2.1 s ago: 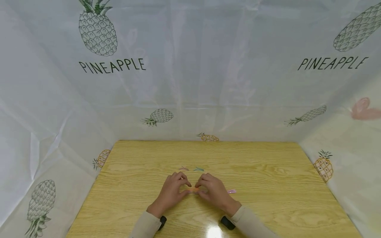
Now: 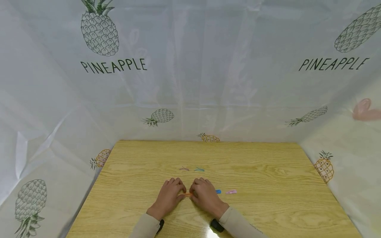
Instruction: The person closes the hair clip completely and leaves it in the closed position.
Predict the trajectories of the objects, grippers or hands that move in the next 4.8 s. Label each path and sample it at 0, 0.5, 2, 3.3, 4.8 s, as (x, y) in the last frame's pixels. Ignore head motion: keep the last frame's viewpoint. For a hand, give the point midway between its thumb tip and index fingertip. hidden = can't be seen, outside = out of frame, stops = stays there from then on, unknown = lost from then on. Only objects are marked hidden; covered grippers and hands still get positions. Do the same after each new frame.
pink hair clip: (185, 169) (185, 169) (183, 169) (189, 175) (197, 188)
left hand: (187, 198) (183, 184) (181, 172) (187, 179) (194, 192)
right hand: (191, 198) (192, 187) (187, 170) (192, 179) (201, 192)

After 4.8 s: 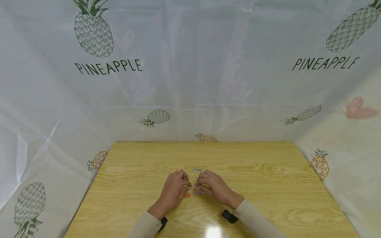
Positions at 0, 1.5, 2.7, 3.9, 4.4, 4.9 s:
pink hair clip: (194, 188) (197, 193) (200, 196) (229, 191) (239, 191) (243, 191)
left hand: (191, 192) (195, 198) (199, 200) (228, 195) (239, 195) (243, 194)
right hand: (198, 192) (201, 198) (203, 200) (232, 195) (242, 195) (246, 194)

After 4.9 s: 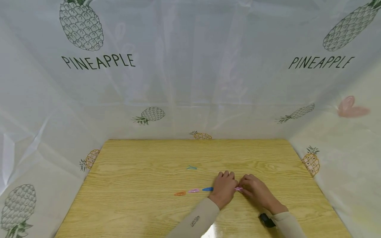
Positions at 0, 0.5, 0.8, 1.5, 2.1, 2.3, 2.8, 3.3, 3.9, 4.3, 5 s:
light blue hair clip: (192, 168) (192, 168) (192, 168) (192, 168) (192, 168) (192, 168) (191, 168) (190, 168) (192, 174) (192, 179) (192, 183)
left hand: (238, 192) (237, 191) (229, 188) (186, 175) (185, 171) (187, 171) (189, 171) (189, 172) (191, 177) (190, 183) (189, 187)
right hand: (241, 192) (241, 192) (239, 190) (213, 178) (197, 171) (195, 171) (195, 172) (194, 171) (197, 179) (197, 183) (197, 188)

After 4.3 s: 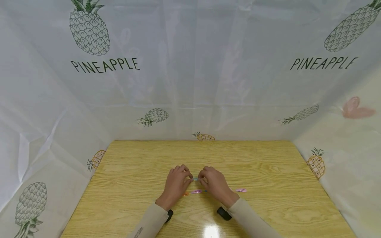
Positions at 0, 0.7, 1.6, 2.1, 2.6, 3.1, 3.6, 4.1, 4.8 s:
light blue hair clip: (195, 179) (195, 183) (195, 187) (195, 189) (194, 189) (192, 189) (184, 190) (175, 191) (169, 196)
left hand: (193, 183) (192, 188) (191, 192) (192, 195) (191, 195) (189, 195) (180, 195) (171, 196) (166, 201)
right hand: (200, 184) (199, 188) (198, 191) (199, 194) (196, 194) (193, 195) (186, 195) (176, 196) (171, 200)

